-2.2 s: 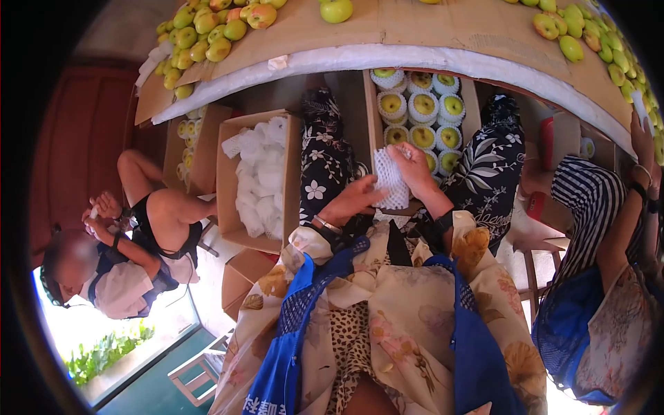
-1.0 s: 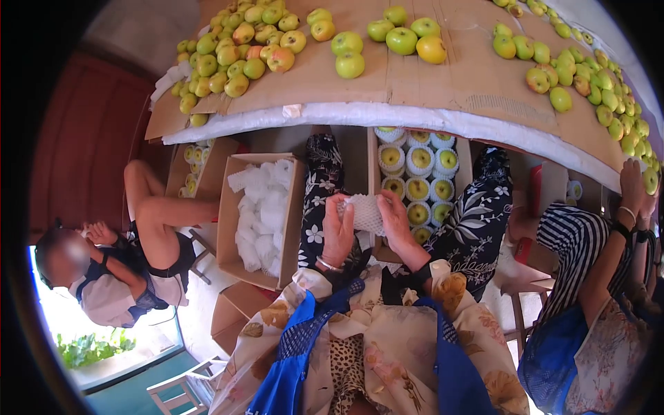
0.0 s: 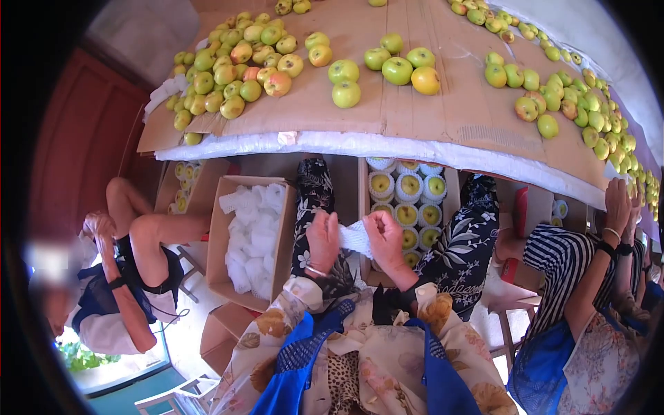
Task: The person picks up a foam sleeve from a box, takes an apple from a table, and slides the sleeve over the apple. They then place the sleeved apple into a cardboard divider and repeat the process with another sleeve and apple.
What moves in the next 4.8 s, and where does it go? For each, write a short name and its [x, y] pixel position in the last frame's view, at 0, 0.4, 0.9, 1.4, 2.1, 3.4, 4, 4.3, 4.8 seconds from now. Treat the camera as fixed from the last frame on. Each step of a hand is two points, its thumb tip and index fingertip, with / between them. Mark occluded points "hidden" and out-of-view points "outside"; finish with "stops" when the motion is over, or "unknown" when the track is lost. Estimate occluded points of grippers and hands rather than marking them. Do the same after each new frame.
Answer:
white foam net sleeve: [355, 238] [341, 228] [305, 212] [333, 221] [355, 222] [364, 241] [377, 235] stops
yellow apple: [425, 80] [425, 80] [425, 80] [435, 104] [425, 225] [403, 233] [394, 233] [401, 232] [403, 232]
left hand: [332, 215]/[332, 223] [311, 201]/[314, 215] [296, 200]/[302, 206] [299, 207]/[306, 215] [325, 212]/[319, 207] [340, 226]/[338, 223] [379, 248]/[371, 225] [373, 246]/[370, 228] [374, 247]/[375, 235]
right hand: [368, 217]/[370, 224] [355, 214]/[360, 218] [426, 89]/[450, 76] [427, 117]/[437, 99] [448, 227]/[418, 215] [418, 238]/[399, 225] [403, 240]/[393, 222] [410, 236]/[399, 222] [418, 233]/[397, 226]

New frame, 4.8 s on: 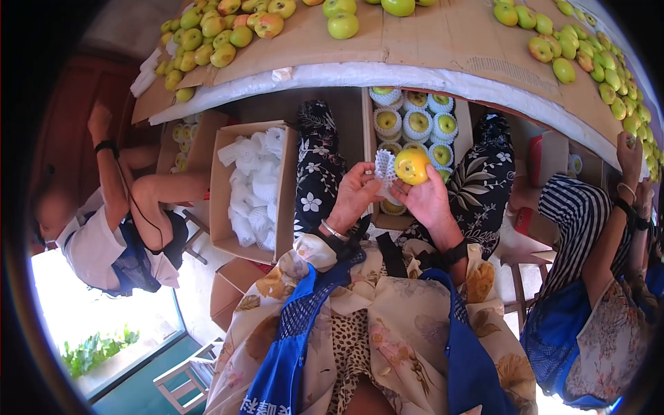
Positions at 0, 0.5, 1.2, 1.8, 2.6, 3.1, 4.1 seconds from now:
white foam net sleeve: [385, 168] [379, 176] [373, 172] [384, 150] [372, 143] [370, 149] [392, 152]
yellow apple: [412, 166] [411, 169] [394, 171] [399, 163] [372, 158] [367, 160] [394, 166]
left hand: [380, 182]/[382, 169] [370, 180]/[369, 167] [373, 168]/[372, 164] [381, 169]/[374, 164] [378, 172]/[356, 143] [373, 170]/[353, 145] [370, 171]/[369, 153]
right hand: [429, 165]/[406, 160] [423, 170]/[409, 159] [399, 183]/[397, 156] [389, 174]/[414, 146] [398, 170]/[399, 161] [380, 181]/[397, 152] [400, 175]/[403, 153]

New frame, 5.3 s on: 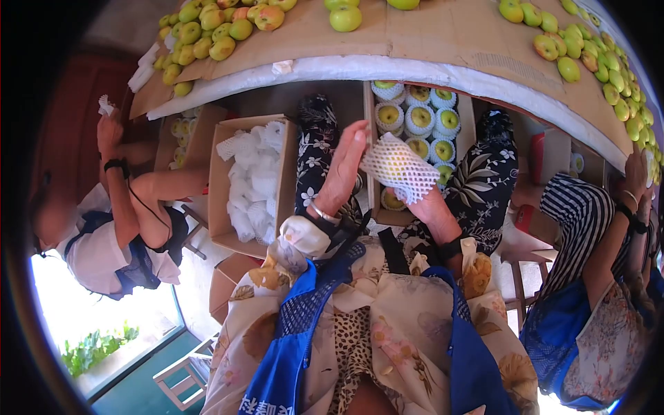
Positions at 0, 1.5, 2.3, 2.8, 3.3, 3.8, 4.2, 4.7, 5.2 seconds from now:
white foam net sleeve: [399, 168] [370, 174] [360, 165] [363, 158] [376, 174] [372, 175] [365, 183] [356, 173] [352, 172]
yellow apple: [388, 161] [358, 172] [349, 166] [354, 163] [368, 175] [369, 176] [368, 181] [354, 167] [352, 169]
left hand: [363, 135]/[364, 126] [344, 149]/[364, 144] [324, 143]/[355, 135] [332, 144]/[362, 139] [354, 153]/[364, 156] [356, 159]/[366, 164] [355, 159]/[369, 162] [337, 150]/[361, 150] [333, 154]/[353, 154]
right hand: [402, 175]/[395, 158] [375, 187]/[382, 158] [391, 178]/[388, 145] [372, 190]/[374, 179] [378, 180]/[381, 159] [367, 185]/[376, 153] [370, 187]/[373, 158] [382, 176]/[379, 161] [371, 186]/[377, 173]

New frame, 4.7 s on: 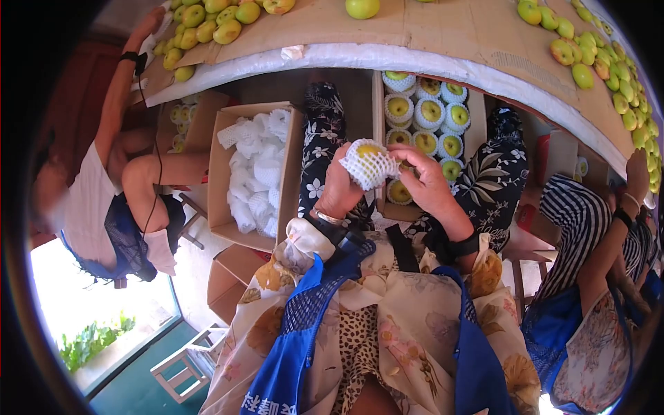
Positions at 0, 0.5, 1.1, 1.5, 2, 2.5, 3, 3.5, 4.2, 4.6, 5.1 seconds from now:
white foam net sleeve: [369, 167] [364, 165] [372, 168] [382, 164] [371, 165] [379, 167] [377, 168] [363, 171] [399, 153] [405, 142] [399, 138]
yellow apple: [367, 161] [363, 162] [376, 160] [386, 158] [371, 164] [379, 166] [376, 167] [363, 168] [400, 151] [405, 141] [399, 137]
left hand: [349, 142]/[375, 143] [344, 146]/[364, 147] [349, 145]/[369, 135] [356, 144]/[377, 137] [370, 158]/[365, 146] [359, 146]/[374, 144] [358, 149]/[377, 146] [344, 150]/[366, 149] [350, 145]/[355, 147] [307, 157]/[316, 153] [309, 155]/[316, 150]
right hand: [396, 172]/[393, 155] [384, 181]/[391, 168] [367, 198]/[400, 131] [373, 180]/[403, 129] [390, 170]/[411, 128] [397, 151]/[386, 144] [398, 150]/[381, 145] [376, 153]/[370, 145] [404, 155]/[399, 152] [406, 140]/[411, 142] [401, 138]/[402, 138]

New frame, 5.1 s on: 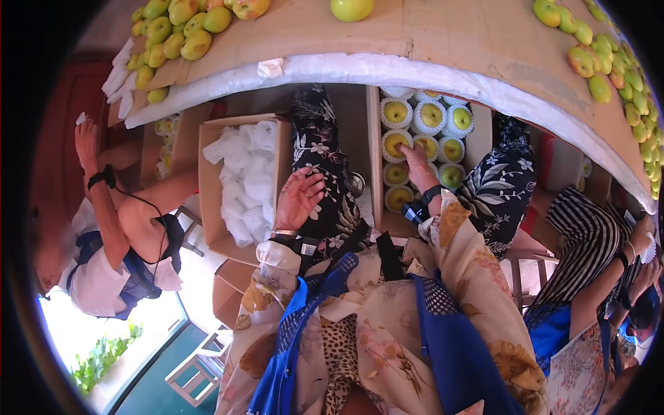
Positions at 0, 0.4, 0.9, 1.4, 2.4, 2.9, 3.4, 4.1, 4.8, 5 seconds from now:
white foam net sleeve: hidden hidden hidden hidden [233, 220] [286, 195] [353, 205] [367, 216] [376, 210] [378, 208]
left hand: [300, 176]/[307, 170] [301, 176]/[308, 169] [303, 177]/[309, 171] [259, 199]/[252, 189] [233, 226]/[229, 221] [275, 199]/[280, 184] [351, 195]/[352, 182] [378, 210]/[368, 197] [371, 203]/[370, 191] [360, 198]/[361, 191]
right hand: [399, 145]/[400, 144] [399, 145]/[401, 141] [399, 144]/[404, 144] [385, 220]/[388, 215] [401, 192]/[400, 183] [378, 204]/[370, 188] [371, 216]/[358, 209] [367, 219]/[364, 220] [374, 218]/[381, 207] [382, 213]/[385, 207]

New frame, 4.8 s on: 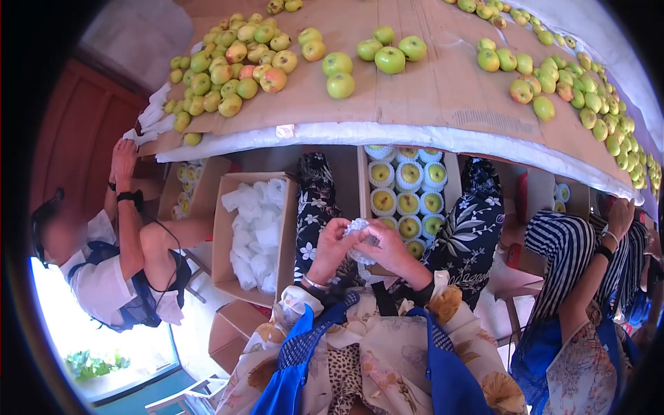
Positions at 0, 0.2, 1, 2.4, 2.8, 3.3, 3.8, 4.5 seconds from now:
white foam net sleeve: [360, 239] [362, 237] [359, 230] [367, 245] [357, 237] [355, 231] [345, 225] [363, 230]
left hand: [356, 232]/[355, 224] [347, 229]/[349, 225] [347, 226]/[346, 215] [355, 243]/[362, 233] [341, 239]/[339, 228] [335, 236]/[339, 224] [340, 232]/[344, 219] [355, 246]/[358, 229]
right hand: [359, 244]/[364, 235] [364, 239]/[367, 236] [374, 227]/[375, 219] [376, 227]/[370, 218] [385, 220]/[379, 216] [373, 233]/[368, 226] [363, 241]/[364, 219] [374, 226]/[369, 226]

